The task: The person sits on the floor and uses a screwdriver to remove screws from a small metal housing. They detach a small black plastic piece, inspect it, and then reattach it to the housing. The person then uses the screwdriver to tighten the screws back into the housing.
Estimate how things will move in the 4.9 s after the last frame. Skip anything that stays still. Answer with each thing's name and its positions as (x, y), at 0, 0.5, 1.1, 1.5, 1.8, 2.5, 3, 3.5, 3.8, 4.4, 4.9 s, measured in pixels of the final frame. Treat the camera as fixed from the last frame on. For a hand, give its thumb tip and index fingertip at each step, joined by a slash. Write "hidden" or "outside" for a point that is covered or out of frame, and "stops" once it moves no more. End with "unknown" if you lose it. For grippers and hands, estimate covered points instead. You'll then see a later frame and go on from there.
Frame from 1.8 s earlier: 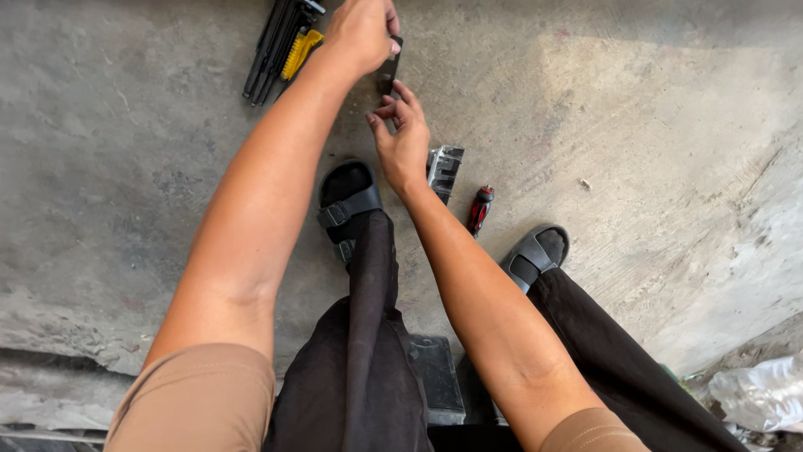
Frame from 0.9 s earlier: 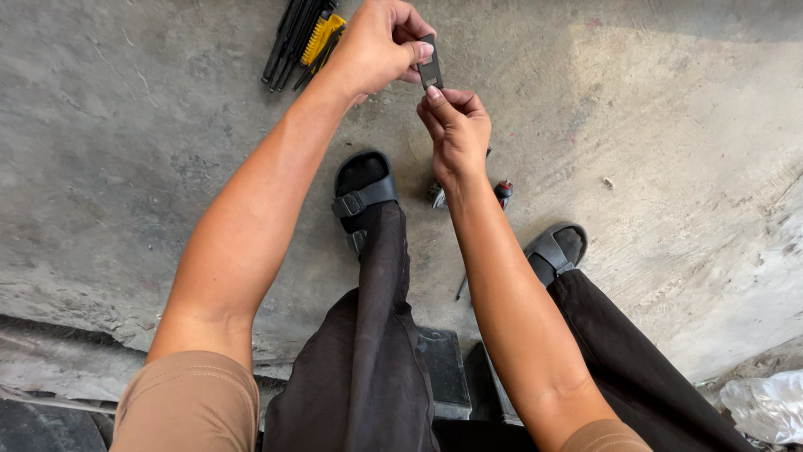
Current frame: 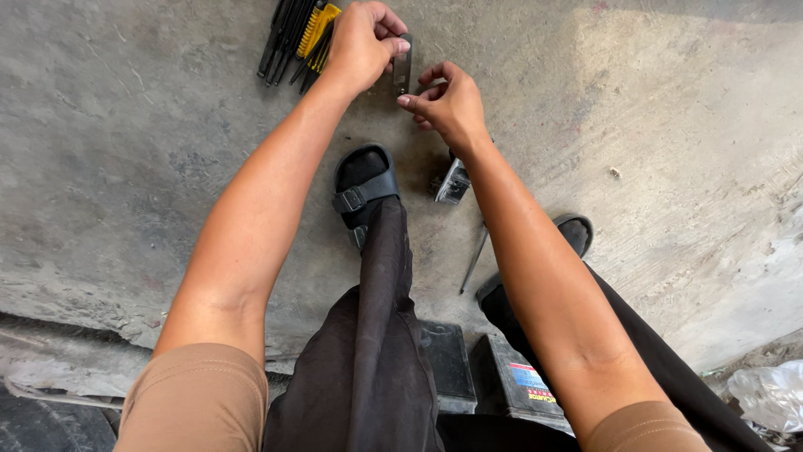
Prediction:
metal housing with black ribbed base: (457, 176) (459, 174) (592, 318) hidden hidden hidden hidden hidden hidden outside hidden
long screwdriver with red and black handle: (484, 234) (484, 234) (484, 234) (484, 234) (484, 234) outside (722, 337) outside outside outside (515, 374)
left hand: (424, 28)/(419, 13) (439, 46)/(399, 33) (548, 173)/(560, 100) unknown
right hand: (377, 82)/(406, 64) (467, 131)/(477, 106) (588, 132)/(588, 78) outside (665, 394)/(633, 369) outside outside outside outside outside outside

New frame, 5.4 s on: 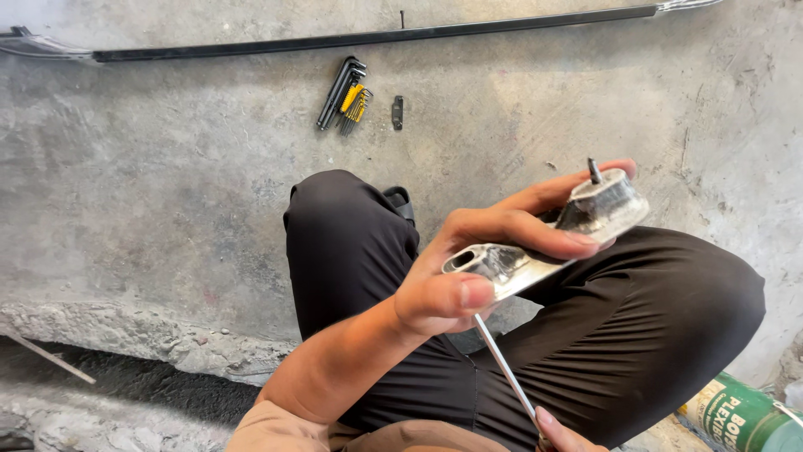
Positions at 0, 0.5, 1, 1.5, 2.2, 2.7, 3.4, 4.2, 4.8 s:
metal housing with black ribbed base: (550, 245) (553, 239) (547, 233) (540, 226) (529, 218) (525, 212) (529, 219) (536, 227) (530, 221)
long screwdriver with red and black handle: (527, 404) (523, 393) (529, 391) (537, 375) (525, 380) (531, 372) (541, 373) (520, 392) (515, 392)
left hand: (479, 282)/(573, 266) (493, 262)/(578, 245) (488, 253)/(573, 234) (486, 243)/(569, 218) (474, 237)/(559, 200) (481, 246)/(549, 201) (468, 252)/(551, 219) (459, 237)/(549, 224) (457, 233)/(547, 216)
right hand: (559, 411)/(568, 373) (556, 417)/(558, 383) (551, 417)/(547, 386) (561, 430)/(549, 401) (561, 424)/(553, 414) (561, 424)/(555, 385) (564, 434)/(556, 392) (558, 445)/(548, 403) (552, 449)/(543, 405)

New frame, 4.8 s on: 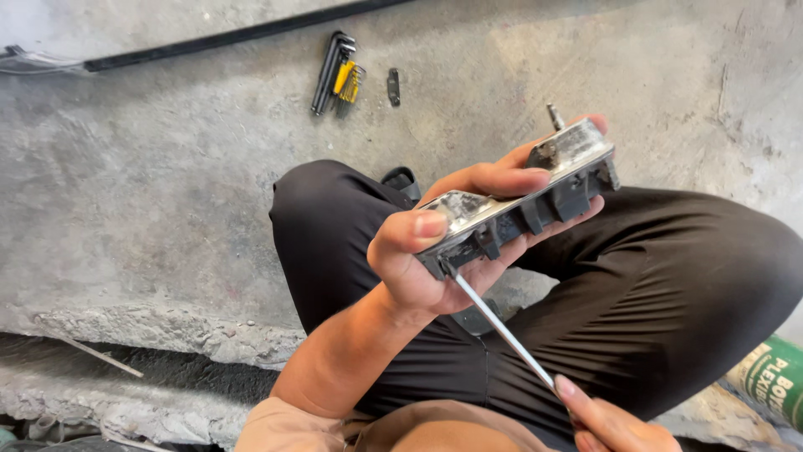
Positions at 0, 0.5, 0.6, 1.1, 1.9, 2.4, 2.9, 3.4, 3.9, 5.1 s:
metal housing with black ribbed base: (517, 205) (529, 211) (513, 203) (516, 207) (502, 206) (505, 208) (519, 216) (532, 222) (534, 219) (524, 219)
long screwdriver with red and black handle: (537, 368) (540, 359) (535, 364) (532, 363) (570, 343) (556, 347) (573, 344) (571, 339) (575, 337) (556, 338)
left hand: (436, 226)/(537, 198) (447, 228)/(544, 199) (441, 231)/(536, 194) (416, 239)/(519, 207) (410, 249)/(515, 200) (413, 252)/(519, 208) (424, 256)/(528, 223) (430, 248)/(538, 217) (449, 249)/(554, 209) (422, 253)/(527, 222)
right hand: (577, 425)/(566, 382) (585, 426)/(575, 384) (575, 415)/(566, 376) (566, 416)/(560, 374) (605, 396)/(604, 362) (591, 401)/(588, 363) (600, 407)/(598, 364) (595, 404)/(591, 358) (603, 408)/(595, 359) (582, 405)/(574, 356)

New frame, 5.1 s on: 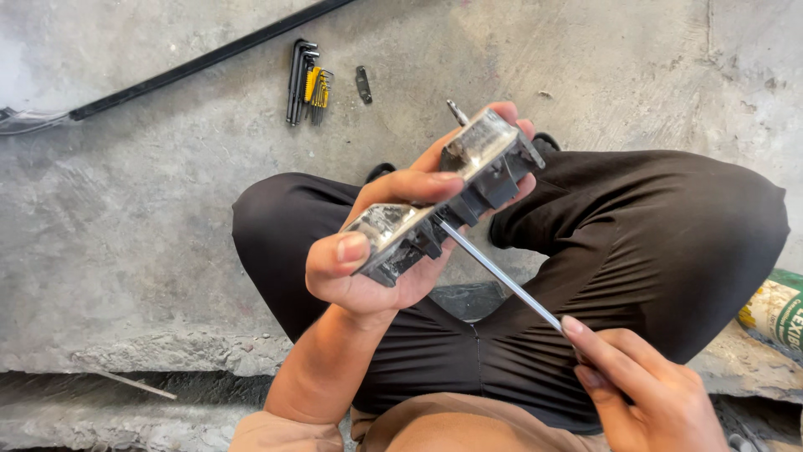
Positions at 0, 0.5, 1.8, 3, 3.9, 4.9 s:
metal housing with black ribbed base: (445, 203) (441, 203) (430, 207) (432, 202) (432, 209) (437, 212)
long screwdriver with red and black handle: (545, 313) (531, 321) (522, 348) (563, 298) (557, 334) (535, 358)
left hand: (353, 252)/(443, 206) (343, 243)/(431, 198) (324, 246)/(412, 212) (341, 246)/(427, 181) (332, 252)/(417, 197) (338, 229)/(420, 186)
right hand: (578, 377)/(564, 329) (579, 384)/(565, 336) (567, 405)/(551, 353) (601, 361)/(590, 314) (601, 409)/(599, 348) (592, 403)/(547, 375)

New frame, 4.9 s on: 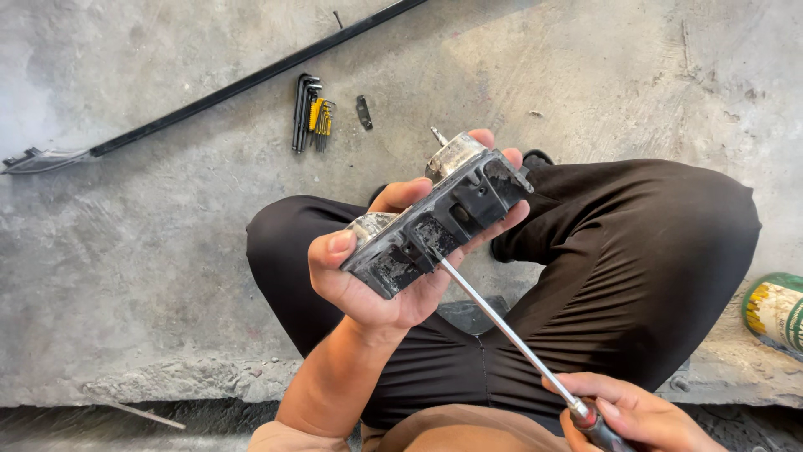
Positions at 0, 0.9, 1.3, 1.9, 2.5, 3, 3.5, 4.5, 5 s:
metal housing with black ribbed base: (434, 220) (440, 222) (445, 226) (439, 233) (434, 235) (445, 238) (438, 227) outside outside
long screwdriver with red and black handle: (542, 368) (533, 339) (541, 331) (533, 386) (535, 382) (537, 362) (560, 341) outside outside
left hand: (346, 240)/(418, 196) (347, 255)/(420, 215) (361, 259)/(443, 215) (333, 262)/(418, 228) (332, 264)/(414, 232) (357, 274)/(443, 240) (373, 276)/(461, 226) outside outside
right hand: (601, 409)/(555, 385) (579, 402)/(571, 367) (584, 397)/(576, 350) (595, 430)/(555, 392) (576, 441)/(553, 384) (587, 428)/(568, 373) (597, 409)/(588, 362) outside outside

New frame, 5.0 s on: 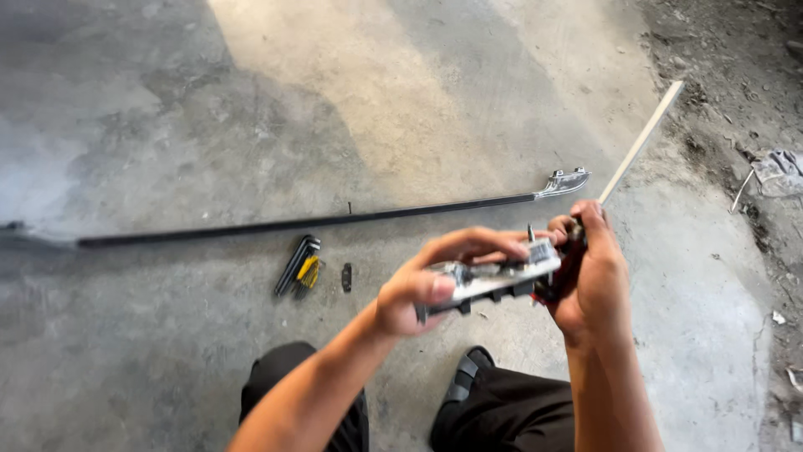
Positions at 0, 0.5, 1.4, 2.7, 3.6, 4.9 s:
metal housing with black ribbed base: (489, 279) (414, 208) (455, 225) (464, 230) (452, 222) (455, 266)
long screwdriver with red and black handle: (602, 201) (581, 204) (408, 275) (626, 250) (625, 244) (587, 277)
left hand: (442, 288)/(510, 261) (385, 188)/(427, 177) (417, 206)/(437, 205) (427, 221)/(450, 217) (412, 208)/(434, 206) (389, 251)/(425, 254)
right hand: (593, 211)/(582, 220) (571, 206)/(553, 223) (421, 278)/(449, 218) (605, 222)/(598, 244) (598, 209)/(582, 228) (546, 267)/(517, 246)

